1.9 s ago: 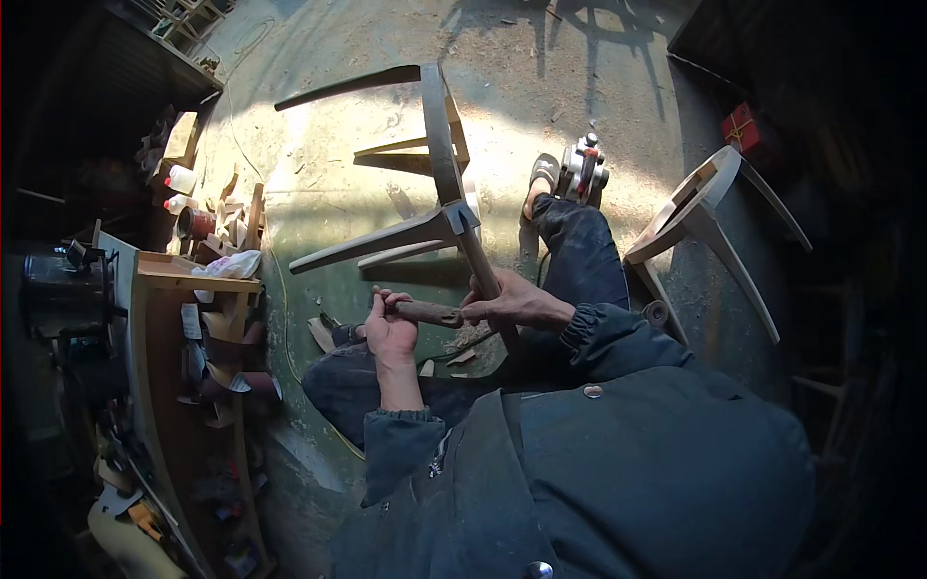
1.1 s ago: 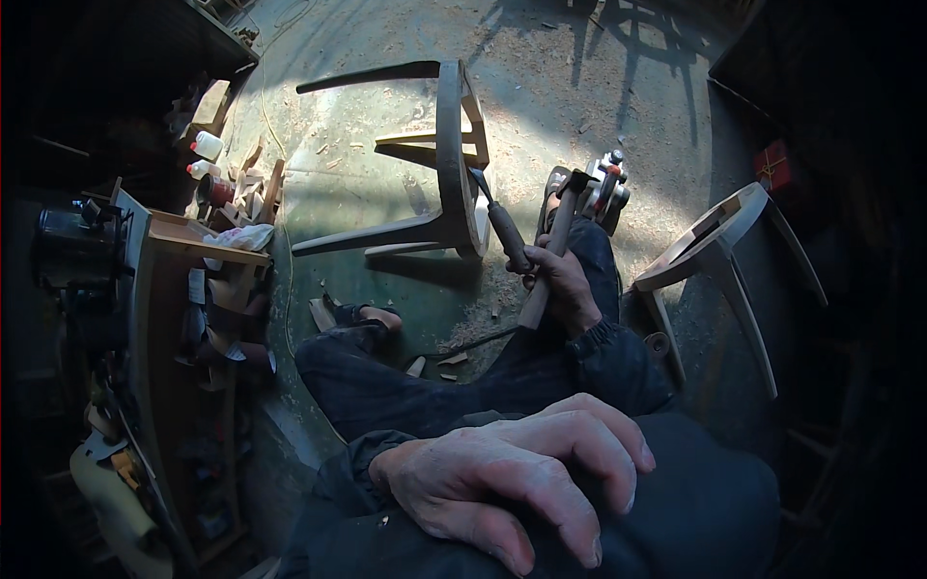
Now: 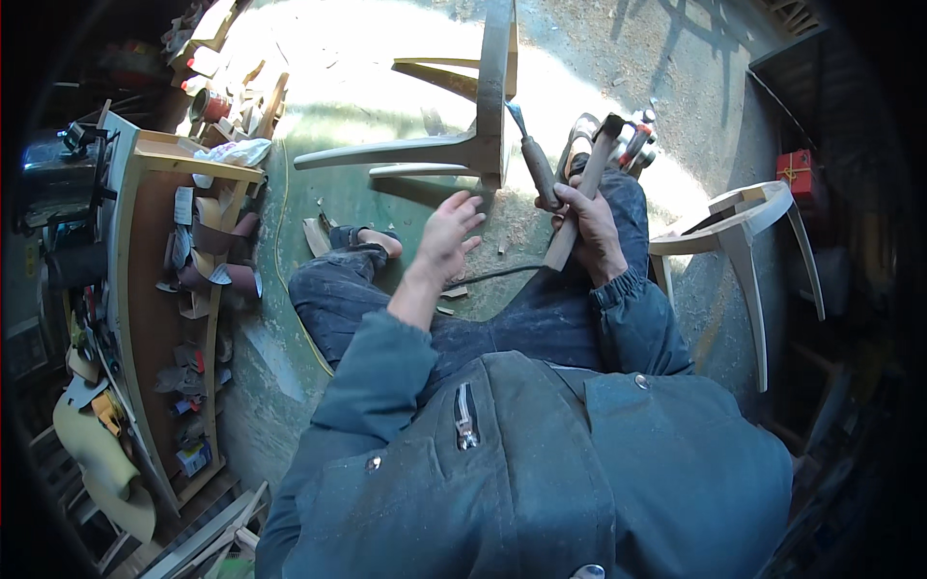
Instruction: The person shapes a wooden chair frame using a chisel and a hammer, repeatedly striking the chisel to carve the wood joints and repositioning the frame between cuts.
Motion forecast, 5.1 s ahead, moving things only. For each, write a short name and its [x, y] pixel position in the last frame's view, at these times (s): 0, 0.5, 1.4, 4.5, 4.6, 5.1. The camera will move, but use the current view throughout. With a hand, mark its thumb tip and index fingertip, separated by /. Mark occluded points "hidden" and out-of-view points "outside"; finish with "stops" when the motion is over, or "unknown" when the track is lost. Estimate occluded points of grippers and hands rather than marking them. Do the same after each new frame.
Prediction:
wooden-handled claw hammer: [591, 178] [600, 176] [639, 189] [615, 193] [616, 194] [555, 152]
wooden-handled chisel: [535, 158] [548, 151] [597, 146] [339, 225] [339, 227] [358, 219]
wooden chair frame: [485, 94] [482, 114] [501, 122] [388, 185] stops
left hand: [469, 193]/[472, 188] [422, 136]/[435, 139] [523, 38]/[513, 55] [318, 215]/[311, 205] [323, 215]/[315, 206] [373, 211]/[352, 204]
right hand: [559, 185]/[568, 184] [569, 178]/[579, 178] [608, 181]/[616, 184] [573, 219]/[585, 200] [574, 219]/[585, 197] [531, 196]/[532, 153]

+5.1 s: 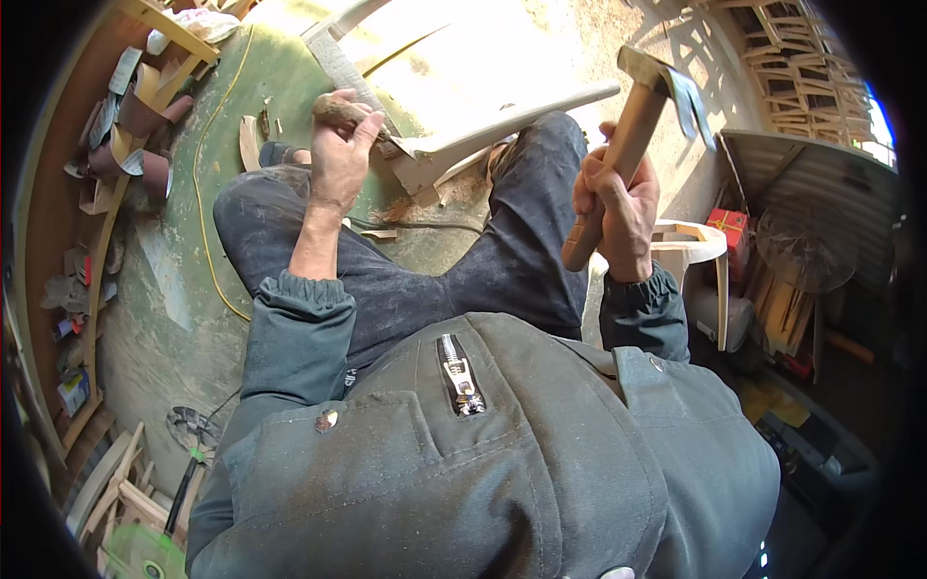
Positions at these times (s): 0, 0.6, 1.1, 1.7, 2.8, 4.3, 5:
wooden-handled claw hammer: [629, 142] [559, 102] [549, 120] [392, 84] [372, 97] [393, 58] [499, 82]
wooden-handled chisel: [356, 119] [383, 98] [387, 98] [383, 131] [384, 134] [390, 110] [379, 94]
left hand: [379, 115]/[355, 100] [418, 98]/[385, 85] [421, 98]/[387, 79] [413, 115]/[370, 89] [400, 119]/[387, 119] [411, 86]/[404, 93] [404, 68]/[392, 77]
right hand: [593, 167]/[600, 131] [536, 147]/[531, 119] [532, 166]/[526, 142] [422, 61]/[419, 51] [390, 75]/[390, 70] [440, 41]/[431, 37] [511, 114]/[515, 104]

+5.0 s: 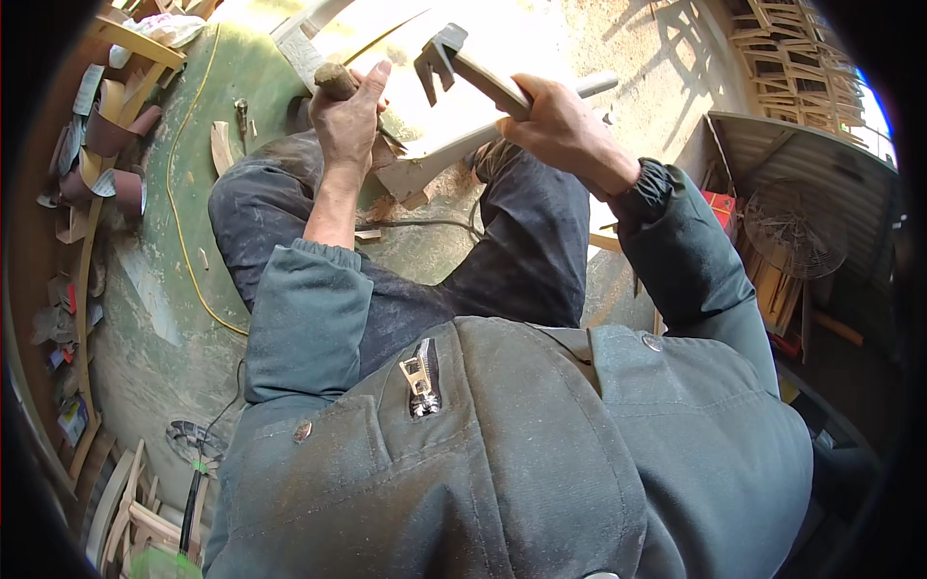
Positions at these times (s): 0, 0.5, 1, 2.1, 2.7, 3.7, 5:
wooden-handled claw hammer: [490, 84] [500, 57] [386, 54] [518, 59] [384, 45] [341, 29] [452, 50]
left hand: [383, 70]/[370, 81] [382, 73]/[372, 85] [370, 70]/[359, 76] [376, 70]/[366, 81] [352, 71]/[347, 88] [372, 78]/[368, 96] [367, 76]/[366, 95]
right hand: [503, 120]/[507, 108] outside [431, 53]/[427, 46] outside [430, 64]/[431, 42] [408, 42]/[423, 42] [486, 93]/[477, 78]

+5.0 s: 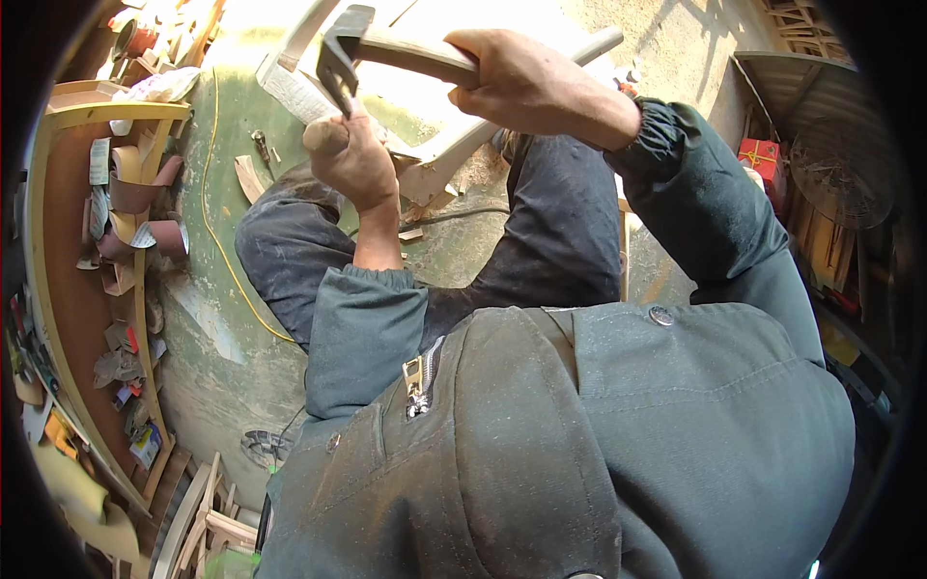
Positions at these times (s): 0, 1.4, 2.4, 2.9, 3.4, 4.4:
wooden-handled claw hammer: [417, 56] [388, 65] [308, 98] [268, 130] [335, 74] [335, 132]
wooden-handled chisel: [345, 142] [348, 128] [343, 150] [343, 158] [347, 150] [366, 160]
left hand: [350, 99]/[354, 118] [316, 89]/[324, 104] [350, 111]/[357, 121] [362, 123]/[363, 139] [345, 112]/[356, 133] [349, 117]/[367, 137]
right hand: [465, 92]/[454, 77] [438, 90]/[435, 81] [371, 63]/[389, 65] [331, 94]/[344, 92] [395, 52]/[412, 58] [361, 98]/[362, 95]

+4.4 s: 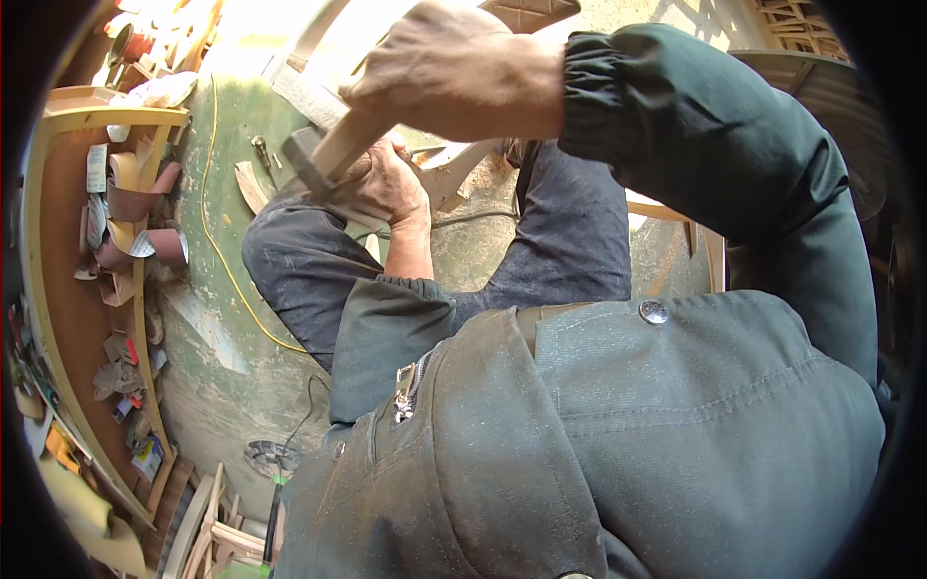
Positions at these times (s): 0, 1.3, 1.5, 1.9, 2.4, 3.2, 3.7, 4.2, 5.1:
wooden-handled claw hammer: [355, 133] [356, 101] [382, 109] [422, 82] [292, 105] [434, 91] [351, 110] [356, 127] [340, 108]
wooden-handled chisel: [380, 164] [358, 157] [395, 146] [367, 136] [347, 144] [358, 150] [361, 154] [376, 158] [360, 148]
left hand: [362, 119]/[381, 140] [361, 115]/[365, 121] [366, 110]/[367, 111] [374, 100]/[355, 97] [369, 114]/[367, 125] [361, 116]/[366, 134] [366, 117]/[366, 125] [365, 114]/[379, 131] [370, 108]/[373, 121]
right hand: [382, 100]/[382, 96] [393, 69]/[419, 63] [425, 76]/[436, 73] [475, 74]/[484, 80] [371, 74]/[379, 71] [490, 99]/[484, 91] [368, 75]/[371, 74] [386, 89]/[394, 82] [342, 67]/[361, 56]

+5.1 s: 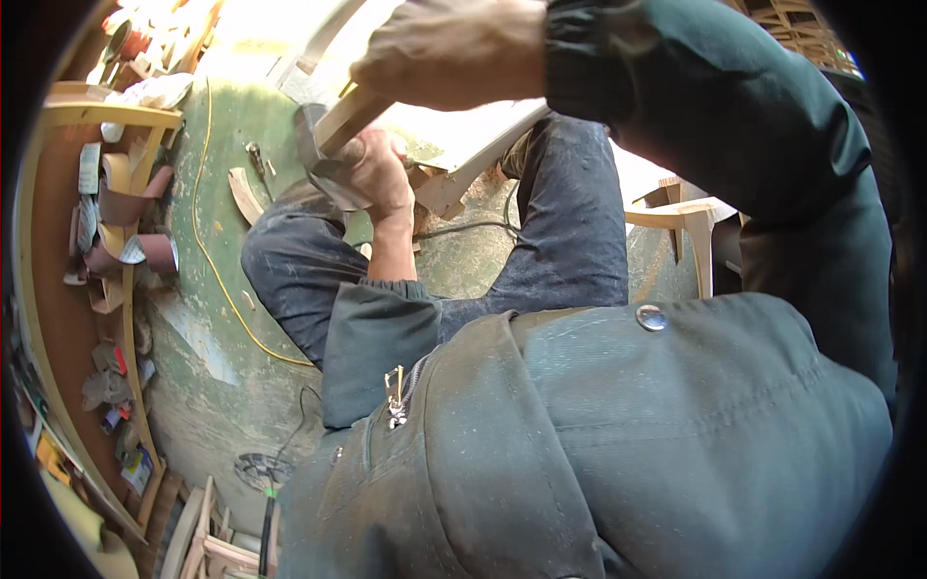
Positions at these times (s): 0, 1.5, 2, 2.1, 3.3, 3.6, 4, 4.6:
wooden-handled claw hammer: [359, 110] [351, 93] [424, 79] [431, 79] [422, 128] [410, 142] [408, 106] [457, 101]
wooden-handled chisel: [365, 153] [366, 145] [356, 153] [362, 152] [375, 161] [375, 169] [384, 166] [386, 152]
left hand: [376, 115]/[379, 128] [379, 109]/[384, 119] [362, 108]/[367, 134] [382, 105]/[382, 128] [408, 121]/[397, 140] [401, 135]/[388, 147] [377, 123]/[371, 127] [420, 114]/[413, 132]
right hand: [365, 69]/[381, 60] [397, 65]/[414, 65] [481, 89]/[470, 86] [486, 94]/[474, 88] [454, 104]/[463, 93] [453, 122]/[451, 112] [476, 112]/[475, 113] [510, 121]/[503, 108]

